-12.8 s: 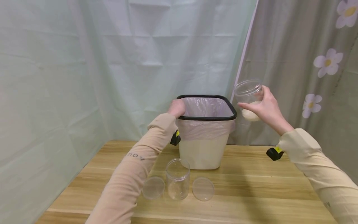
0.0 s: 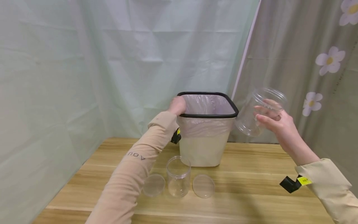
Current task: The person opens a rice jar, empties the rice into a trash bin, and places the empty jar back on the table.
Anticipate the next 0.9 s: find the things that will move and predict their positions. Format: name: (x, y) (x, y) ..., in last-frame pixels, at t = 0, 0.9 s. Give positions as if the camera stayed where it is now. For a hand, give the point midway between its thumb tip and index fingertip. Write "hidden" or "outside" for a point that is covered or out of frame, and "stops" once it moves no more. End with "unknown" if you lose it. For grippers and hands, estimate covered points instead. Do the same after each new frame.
clear plastic rice jar: (261, 113) (249, 145)
right hand: (255, 108) (244, 142)

